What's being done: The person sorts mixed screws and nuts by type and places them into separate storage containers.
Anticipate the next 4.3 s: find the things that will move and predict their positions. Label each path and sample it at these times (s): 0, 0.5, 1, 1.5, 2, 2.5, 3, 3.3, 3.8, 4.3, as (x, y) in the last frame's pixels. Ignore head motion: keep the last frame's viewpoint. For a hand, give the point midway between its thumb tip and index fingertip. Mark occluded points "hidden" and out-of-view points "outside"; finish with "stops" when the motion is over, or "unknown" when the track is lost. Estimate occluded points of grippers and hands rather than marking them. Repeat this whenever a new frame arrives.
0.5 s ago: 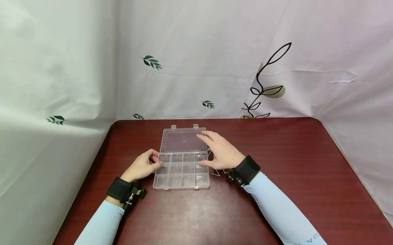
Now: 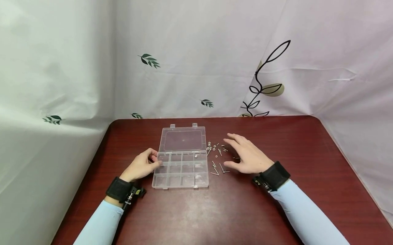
short silver screw: (245, 160) (245, 160) (245, 161) (240, 156) (209, 150) (200, 152) hidden hidden hidden hidden
right hand: (226, 152) (248, 164) (247, 163) (244, 157) (213, 150) (199, 152) (213, 150) (224, 146) (224, 149) (228, 151)

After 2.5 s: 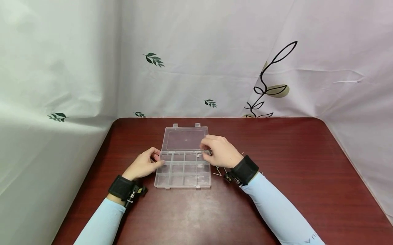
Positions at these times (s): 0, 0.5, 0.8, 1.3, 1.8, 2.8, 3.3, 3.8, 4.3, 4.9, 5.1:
short silver screw: hidden hidden hidden (224, 146) (227, 149) (209, 154) hidden hidden hidden hidden hidden
right hand: (202, 152) (216, 150) (227, 147) (227, 150) (231, 152) (210, 156) (204, 156) (205, 158) (215, 159) (218, 165) (218, 167)

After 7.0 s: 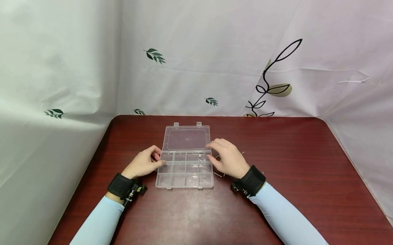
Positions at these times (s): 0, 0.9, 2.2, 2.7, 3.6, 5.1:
small silver screw: hidden hidden (261, 172) (255, 172) (207, 160) hidden
right hand: (207, 153) (235, 147) (266, 175) (262, 174) (212, 162) (211, 147)

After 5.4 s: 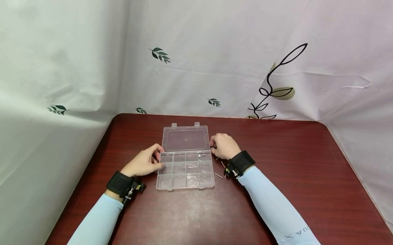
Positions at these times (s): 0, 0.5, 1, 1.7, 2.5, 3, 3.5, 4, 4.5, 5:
small silver fastener: (212, 147) (216, 151) (225, 151) (212, 160) hidden hidden hidden hidden hidden hidden
small silver screw: hidden hidden hidden hidden hidden (246, 167) (245, 165) (244, 164) (238, 164) (218, 163)
right hand: (213, 148) (220, 151) (229, 152) (214, 161) (235, 144) (248, 161) (247, 167) (248, 166) (245, 165) (224, 163)

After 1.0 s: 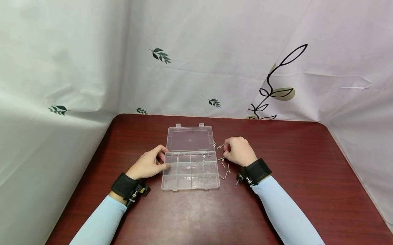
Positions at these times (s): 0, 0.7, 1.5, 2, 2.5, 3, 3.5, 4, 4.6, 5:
small silver fastener: (225, 152) (213, 160) hidden hidden hidden hidden hidden hidden hidden hidden
small silver screw: hidden hidden hidden (247, 168) (245, 165) (244, 165) (239, 165) (218, 163) hidden hidden
right hand: (229, 153) (214, 162) (235, 144) (248, 161) (248, 167) (248, 166) (245, 165) (224, 164) (209, 164) (225, 157)

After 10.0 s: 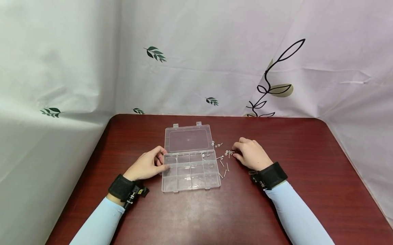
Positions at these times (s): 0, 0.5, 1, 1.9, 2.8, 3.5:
small silver screw: (233, 152) (234, 153) (232, 154) (200, 163) hidden hidden
right hand: (236, 153) (239, 154) (238, 153) (201, 165) (222, 157) (246, 160)

